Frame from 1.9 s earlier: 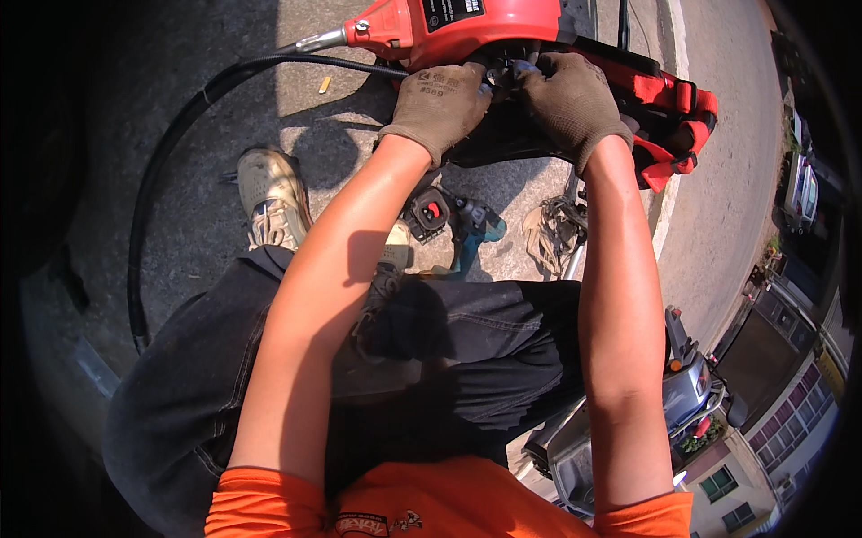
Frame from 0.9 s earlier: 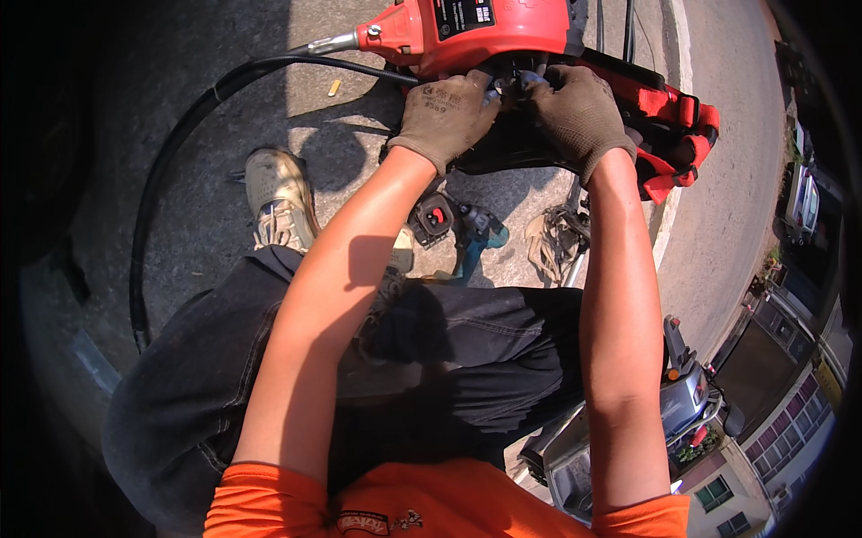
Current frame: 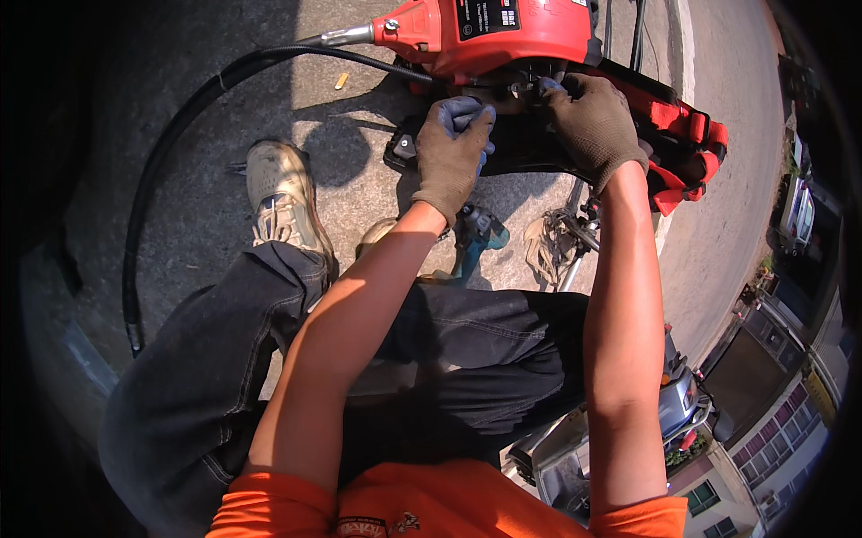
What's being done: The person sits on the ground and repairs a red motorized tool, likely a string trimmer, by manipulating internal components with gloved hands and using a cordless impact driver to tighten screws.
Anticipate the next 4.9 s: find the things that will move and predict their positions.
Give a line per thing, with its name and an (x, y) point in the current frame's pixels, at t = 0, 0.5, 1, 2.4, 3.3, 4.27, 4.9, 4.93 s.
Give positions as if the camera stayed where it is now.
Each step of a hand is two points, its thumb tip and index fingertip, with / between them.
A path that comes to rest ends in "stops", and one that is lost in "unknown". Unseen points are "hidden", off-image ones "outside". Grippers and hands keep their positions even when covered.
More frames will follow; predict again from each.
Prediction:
small metal carburetor: (521, 89) (522, 87) (525, 84) (519, 85) (524, 87) (531, 85) (541, 85) (540, 84)
left hand: (488, 112)/(479, 108) (500, 80)/(512, 73) (510, 81)/(526, 77) (493, 78)/(498, 94) (507, 101)/(492, 91) (510, 104)/(490, 97) (522, 102)/(513, 84) (521, 102)/(513, 83)

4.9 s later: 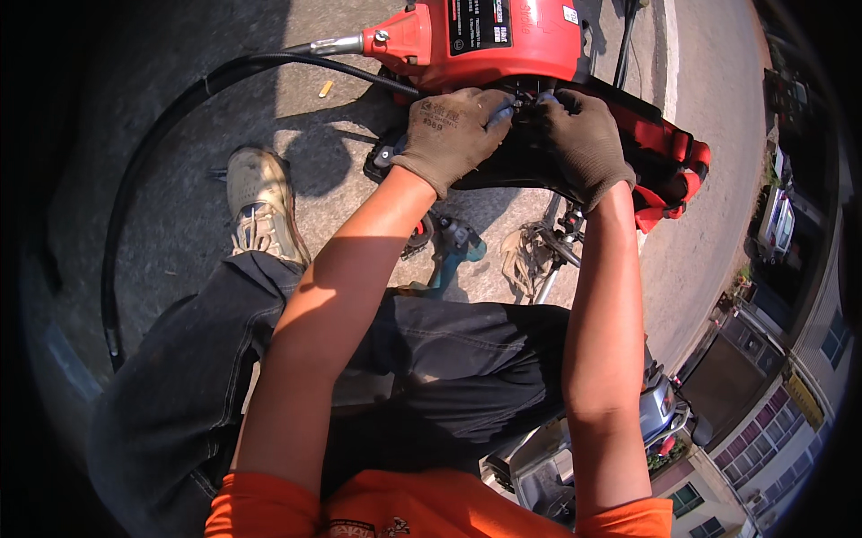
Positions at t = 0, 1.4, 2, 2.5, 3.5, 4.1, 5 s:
left hand: (506, 119)/(499, 99) (503, 118)/(506, 97) (506, 109)/(496, 93) (504, 106)/(496, 94) (505, 153)/(506, 108) (516, 129)/(506, 111) (508, 119)/(492, 97)
right hand: (548, 101)/(546, 108) (513, 127)/(549, 107) (507, 120)/(553, 106) (514, 121)/(549, 102) (531, 121)/(545, 101) stops

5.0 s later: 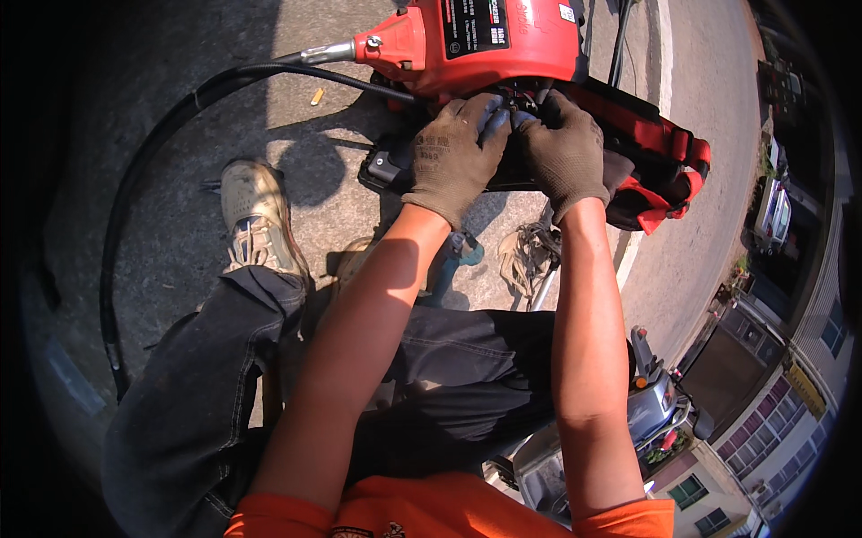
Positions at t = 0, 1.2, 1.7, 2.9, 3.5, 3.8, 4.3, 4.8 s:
left hand: (503, 123)/(487, 100) (504, 112)/(493, 108) (504, 110)/(493, 109) (503, 117)/(491, 103) (509, 168)/(501, 119) (513, 163)/(508, 118) (511, 134)/(515, 120) (491, 125)/(487, 112)

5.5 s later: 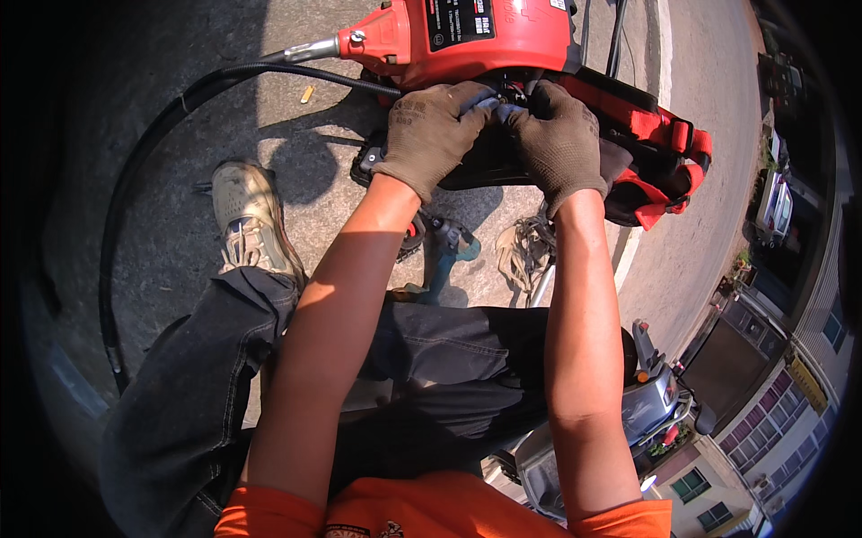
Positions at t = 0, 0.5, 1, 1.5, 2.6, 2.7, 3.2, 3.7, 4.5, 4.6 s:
left hand: (486, 109)/(482, 92) (485, 108)/(479, 97) (489, 106)/(478, 98) (485, 109)/(477, 104) (490, 119)/(489, 94) (495, 126)/(496, 98) (487, 112)/(475, 93) (494, 106)/(491, 101) (503, 98)/(498, 105) (506, 97)/(496, 108)

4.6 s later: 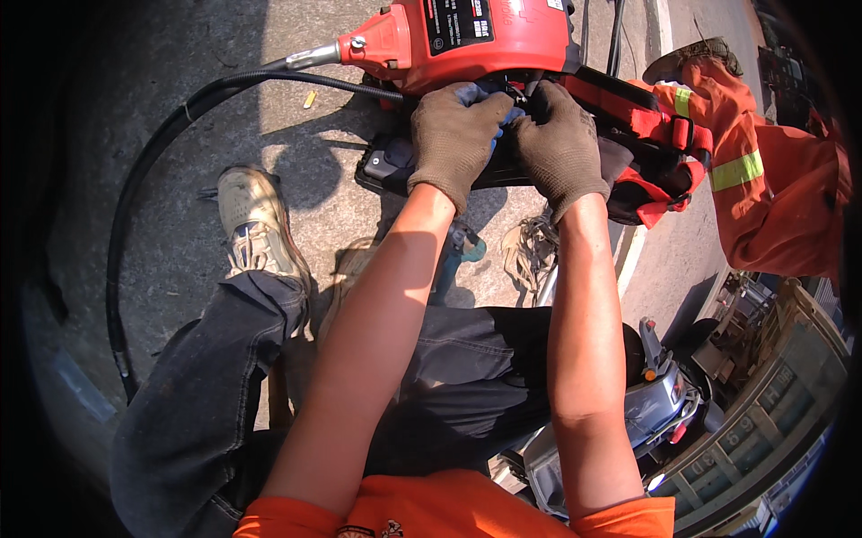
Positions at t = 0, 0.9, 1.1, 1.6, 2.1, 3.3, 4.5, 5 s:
left hand: (507, 98)/(498, 109) (497, 110)/(485, 109) (492, 108)/(476, 105) (508, 115)/(509, 96) (493, 124)/(476, 96) outside (479, 118)/(467, 111) (489, 114)/(467, 108)
right hand: (523, 112)/(531, 93) (524, 110)/(531, 94) (518, 110)/(529, 97) (519, 111)/(534, 93) (518, 115)/(532, 98) (657, 100)/(659, 70) (648, 12)/(618, 7) (543, 7)/(526, 18)

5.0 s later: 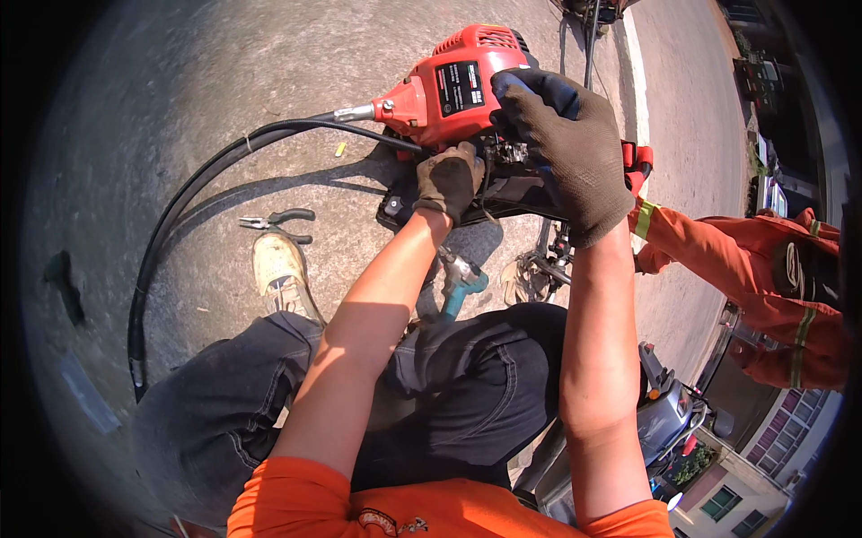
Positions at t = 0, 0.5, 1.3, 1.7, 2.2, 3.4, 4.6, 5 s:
left hand: (484, 161)/(467, 157) (484, 158)/(471, 155) (485, 159)/(477, 151) (480, 164)/(481, 147) (485, 167)/(488, 164) stops
right hand: (510, 87)/(503, 91) (504, 90)/(498, 98) (546, 136)/(542, 128) (536, 161)/(533, 141) (519, 172)/(517, 150) (514, 169)/(516, 153) stops

